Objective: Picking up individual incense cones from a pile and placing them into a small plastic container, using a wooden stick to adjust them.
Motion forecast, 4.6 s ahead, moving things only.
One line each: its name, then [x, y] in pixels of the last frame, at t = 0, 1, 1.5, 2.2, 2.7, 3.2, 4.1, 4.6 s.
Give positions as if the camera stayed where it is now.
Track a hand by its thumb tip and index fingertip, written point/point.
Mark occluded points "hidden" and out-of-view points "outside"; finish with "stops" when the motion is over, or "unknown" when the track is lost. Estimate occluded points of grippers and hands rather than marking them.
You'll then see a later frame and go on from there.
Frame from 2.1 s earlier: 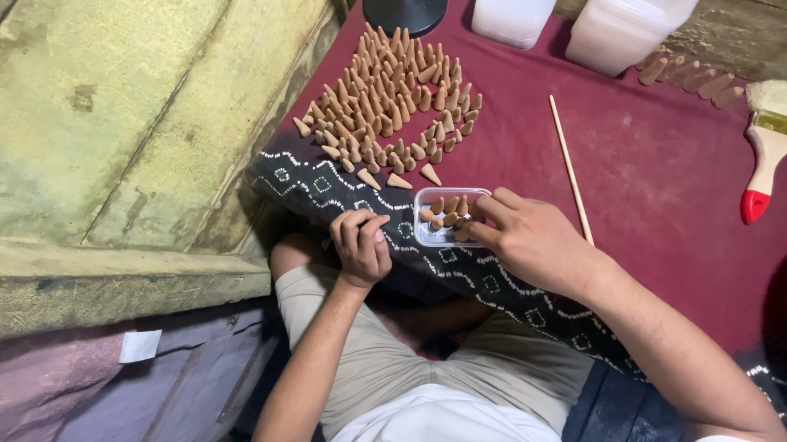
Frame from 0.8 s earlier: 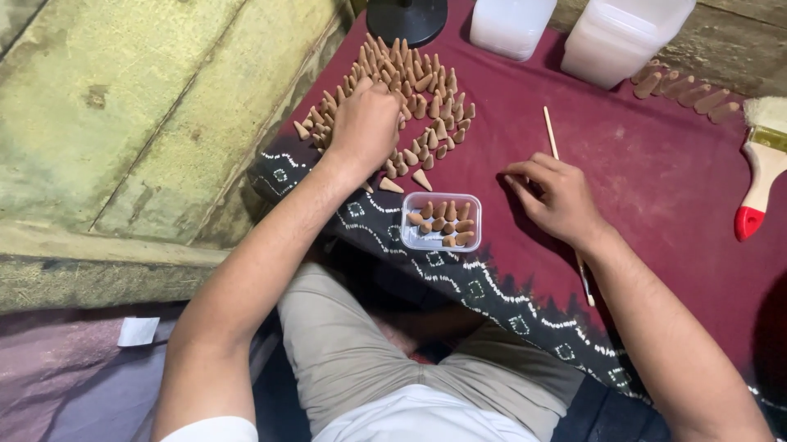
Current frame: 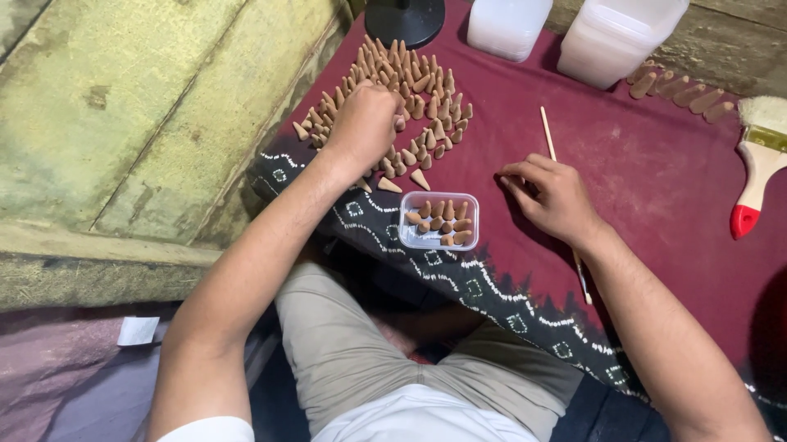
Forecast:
brown incense cone: [400, 122] [430, 237] stops
light tan incense cone: [389, 185] [389, 185] [389, 185] [389, 185] [391, 186] [398, 199] [414, 228] [412, 229]
left hand: [383, 118]/[393, 127] [432, 238]/[428, 233] [426, 233]/[425, 237] [384, 203]/[389, 200] [386, 189]/[387, 190] [384, 187]/[386, 187] [408, 229]/[406, 223] [413, 230]/[406, 228]

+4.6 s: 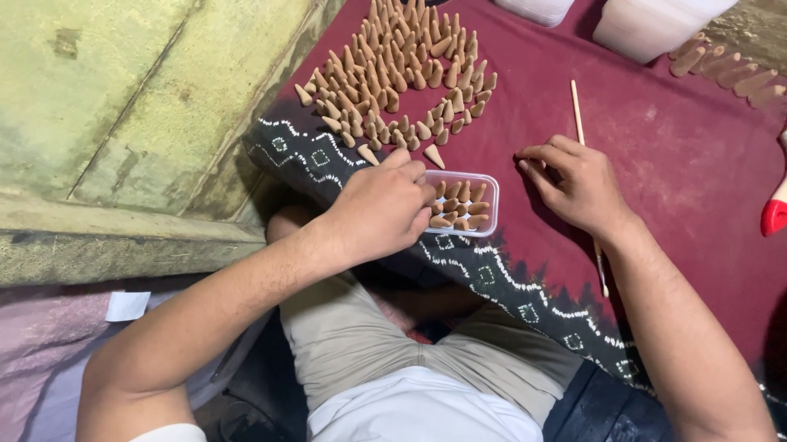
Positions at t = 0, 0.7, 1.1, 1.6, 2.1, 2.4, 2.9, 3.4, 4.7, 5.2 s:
tan incense cone: hidden hidden hidden [417, 121] [458, 159] [480, 204] [486, 187] [484, 194] stops
left hand: [427, 212]/[420, 209] [420, 187]/[414, 184] [411, 141]/[412, 135] [417, 126]/[409, 130] [435, 153]/[435, 153] [463, 197]/[464, 192] [414, 188]/[416, 173] [405, 191]/[411, 181] [400, 100]/[396, 103] [424, 85]/[429, 80]
right hand: [523, 165]/[520, 157] [522, 165]/[519, 157] [523, 164]/[521, 157] [524, 165]/[521, 158] [525, 161]/[520, 152] [489, 206]/[481, 194] [500, 186]/[490, 188] [494, 199]/[485, 199] [548, 149]/[533, 144] [541, 154]/[527, 148]

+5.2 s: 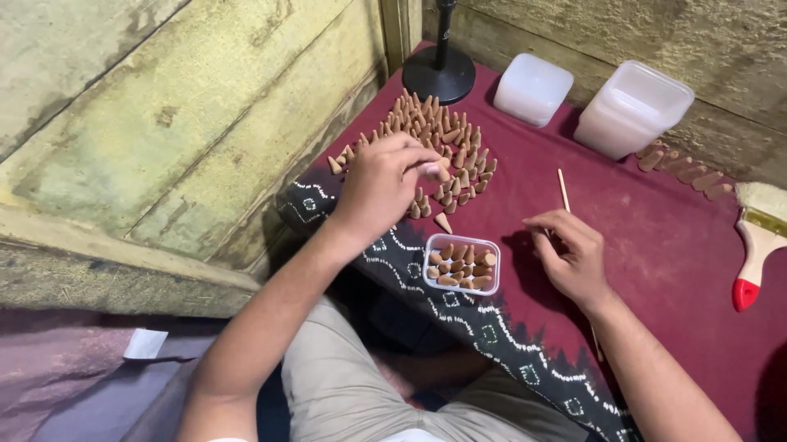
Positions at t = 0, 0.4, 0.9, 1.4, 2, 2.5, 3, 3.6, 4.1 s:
brown incense cone: [441, 169] [450, 230] [461, 271] [467, 264] [462, 250] [456, 247] stops
brown incense cone: [443, 162] [452, 221] [463, 258] [451, 255] [412, 232] [411, 233] [423, 254] [468, 247] [466, 248]
brown incense cone: hidden hidden hidden [442, 271] [416, 244] [416, 245] [421, 262] [423, 265] [415, 265]
left hand: [440, 168]/[444, 165] [439, 226]/[440, 220] [447, 265]/[448, 258] [436, 261]/[437, 255] [396, 237]/[396, 232] [397, 239]/[397, 233] [411, 257]/[412, 251] [402, 257]/[398, 254] [396, 258]/[393, 254]
right hand: [534, 228]/[523, 222] [517, 250]/[508, 235] [475, 274]/[467, 263] [473, 269]/[466, 256] [463, 249]/[461, 242] [457, 251]/[450, 246] [420, 256]/[412, 241] [477, 248]/[471, 242] [474, 248]/[469, 242]

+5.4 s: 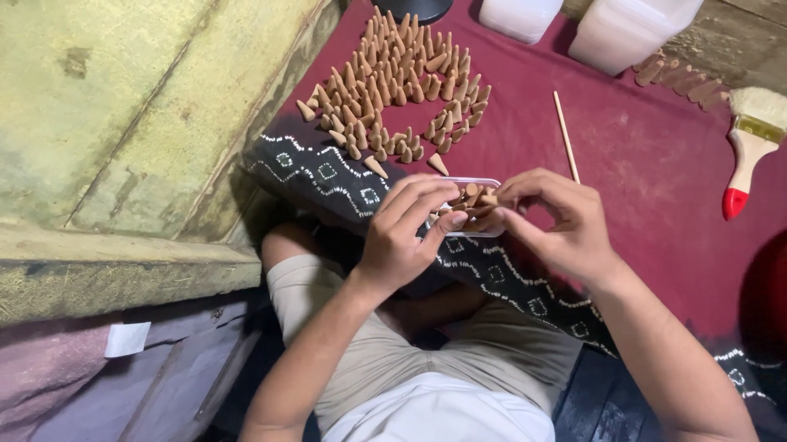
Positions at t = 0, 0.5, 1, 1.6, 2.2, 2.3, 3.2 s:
left hand: [467, 210]/[461, 191] [471, 233]/[464, 191] [442, 237]/[441, 188] [432, 235]/[429, 183] [364, 118]/[371, 108] [368, 117]/[374, 108] [361, 123]/[374, 120]
right hand: [491, 211]/[498, 202] [512, 211]/[507, 199] [495, 214]/[487, 212] [505, 215]/[494, 217] [536, 180]/[529, 176] [535, 178]/[530, 175] [538, 187]/[534, 179]

